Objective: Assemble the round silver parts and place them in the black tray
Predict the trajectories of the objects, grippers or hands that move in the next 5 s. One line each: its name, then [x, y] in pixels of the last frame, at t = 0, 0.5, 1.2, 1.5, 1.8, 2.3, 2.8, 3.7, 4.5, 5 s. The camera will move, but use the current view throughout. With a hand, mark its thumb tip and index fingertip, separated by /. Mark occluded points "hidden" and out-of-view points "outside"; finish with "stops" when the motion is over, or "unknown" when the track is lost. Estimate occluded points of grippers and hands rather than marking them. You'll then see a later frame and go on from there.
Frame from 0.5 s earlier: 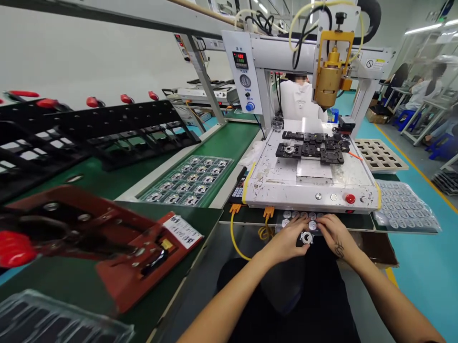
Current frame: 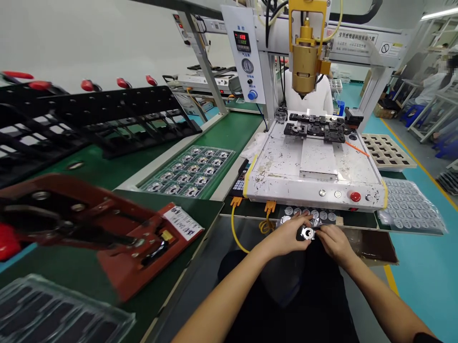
round silver watch case: [308, 232] [306, 232] [266, 254] [261, 260] [261, 264] [268, 260] [258, 249] [197, 261] [135, 293] [145, 246]
round silver back cover: hidden [328, 231] [298, 243] [287, 252] [279, 257] [282, 255] [272, 239] [234, 234] [200, 251] [172, 232]
left hand: [309, 243]/[312, 231] [311, 242]/[309, 226] [272, 249]/[281, 234] [272, 256]/[282, 237] [272, 259]/[282, 238] [280, 259]/[286, 238] [268, 252]/[266, 227] outside/[28, 266] outside [155, 257]/[152, 251]
right hand: [320, 234]/[314, 236] [330, 228]/[326, 225] [300, 238]/[306, 247] [290, 246]/[296, 253] [284, 250]/[289, 257] [285, 250]/[293, 257] [274, 247]/[278, 246] [239, 245]/[227, 230] [209, 257]/[190, 247] [173, 239]/[167, 228]

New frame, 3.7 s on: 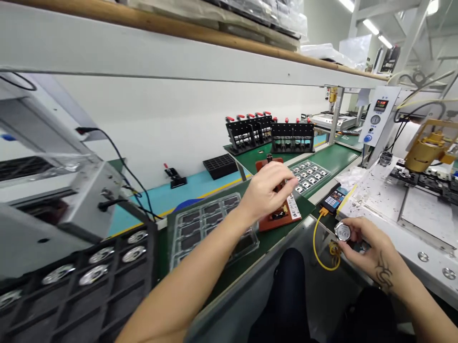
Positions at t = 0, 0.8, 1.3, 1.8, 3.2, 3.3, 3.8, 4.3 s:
round silver watch case: [342, 232] [322, 226] [290, 207] [273, 212] [271, 217] stops
round silver watch case: [279, 214] [279, 214] [276, 212] [235, 208] [251, 239] [252, 240] [244, 248] [13, 310]
round silver back cover: [342, 232] [324, 228] [293, 207] [276, 212] hidden hidden hidden hidden
left hand: [297, 183]/[293, 192] [243, 156]/[242, 155] [279, 216]/[279, 212] [243, 210]/[242, 206] [246, 251]/[253, 230] [248, 252]/[254, 233] [251, 264]/[252, 241] [50, 288]/[43, 296]
right hand: [342, 242]/[340, 226] [326, 236]/[323, 222] [292, 212]/[291, 204] [272, 218]/[274, 212] [278, 206]/[271, 202] [269, 218]/[262, 222] [245, 247]/[250, 248] [289, 256]/[291, 239]

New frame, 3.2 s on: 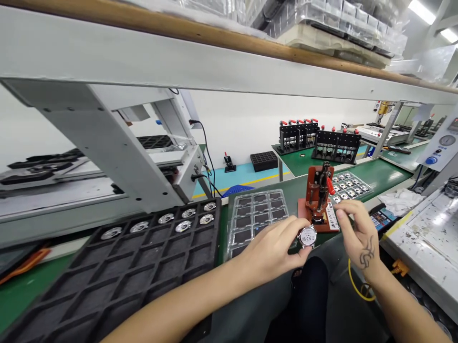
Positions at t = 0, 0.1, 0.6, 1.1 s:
round silver watch case: [308, 236] [309, 238] [303, 245] [148, 236]
left hand: [303, 246]/[311, 229] [304, 247]/[312, 232] [312, 259]/[310, 239] [170, 226]/[166, 230]
right hand: [339, 212]/[331, 206] [329, 222]/[319, 223] [308, 243]/[306, 244] [330, 264]/[330, 248]

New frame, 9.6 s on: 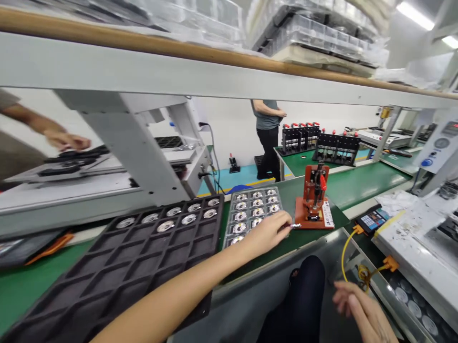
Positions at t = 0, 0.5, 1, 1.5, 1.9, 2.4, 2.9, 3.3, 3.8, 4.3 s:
round silver watch case: hidden outside outside outside outside [443, 217] [435, 319] [424, 322] [425, 315] [432, 308]
round silver watch case: [294, 226] [375, 263] outside outside outside outside outside outside outside hidden
round silver back cover: hidden hidden hidden hidden hidden hidden hidden [429, 323] [445, 338] outside
left hand: [290, 227]/[291, 231] [358, 263]/[368, 270] outside outside [455, 202]/outside [428, 232]/[430, 209] [417, 329]/[432, 321] [408, 335]/[425, 333] [411, 329]/[425, 323] [423, 333]/[417, 307]
right hand: [345, 295]/[331, 289] [354, 273]/[354, 254] outside outside [453, 230]/outside outside outside [438, 331]/[428, 317] outside outside

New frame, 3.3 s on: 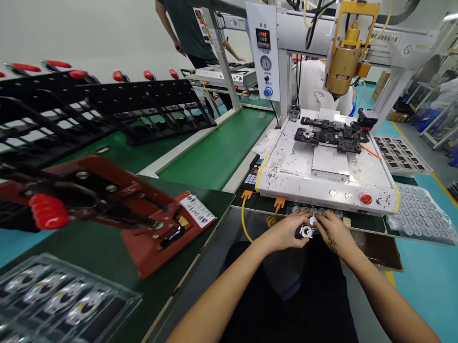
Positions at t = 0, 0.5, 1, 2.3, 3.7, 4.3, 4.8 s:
round silver watch case: [306, 232] [305, 227] [300, 231] [273, 260] [269, 247] [265, 253] [253, 254]
round silver back cover: [313, 220] [319, 224] [326, 229] [276, 260] [266, 249] [261, 256] [247, 260]
left hand: [306, 241]/[312, 229] [306, 235]/[310, 224] [306, 243]/[301, 225] [266, 263]/[277, 241] [270, 258]/[271, 251] [262, 260]/[266, 263] [239, 266]/[243, 258]
right hand: [317, 220]/[312, 216] [324, 238]/[318, 238] [327, 228]/[324, 223] [277, 256]/[286, 262] [267, 249]/[274, 248] [263, 258]/[267, 250] [259, 266]/[237, 251]

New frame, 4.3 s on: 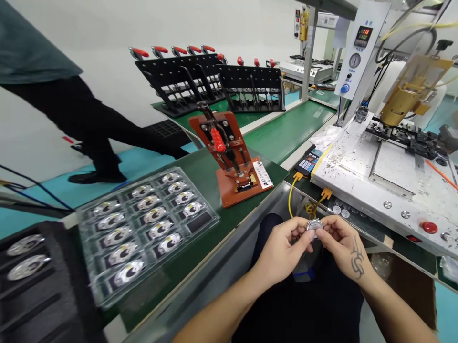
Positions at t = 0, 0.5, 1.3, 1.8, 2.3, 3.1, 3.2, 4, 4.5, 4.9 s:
round silver watch case: [314, 228] [308, 224] [278, 181] [259, 175] [242, 184] [244, 188] stops
round silver watch case: [244, 185] [244, 185] [244, 185] [242, 184] [184, 198] [119, 214] [128, 217] [181, 232] hidden hidden
round silver back cover: hidden hidden [231, 187] [237, 185] [167, 200] [61, 223] [72, 227] [128, 257] hidden hidden
round silver back cover: [314, 228] [308, 224] [278, 181] [259, 175] [242, 184] hidden hidden hidden hidden hidden
red toggle press lever: [218, 140] [218, 140] [192, 73] [200, 86] [200, 86] [198, 112] [201, 139] [232, 143] stops
left hand: [318, 231]/[317, 236] [306, 225]/[306, 221] [130, 0]/[152, 31] [248, 188]/[247, 182] [184, 207]/[186, 195] [105, 230]/[109, 203] [110, 235]/[115, 208] [179, 260]/[175, 226] outside unknown
right hand: [317, 230]/[316, 226] [311, 235]/[302, 214] [277, 189]/[277, 178] [257, 180]/[255, 172] [243, 188]/[239, 183] [150, 72]/[159, 107] [193, 132]/[190, 154] [150, 246]/[174, 237] unknown

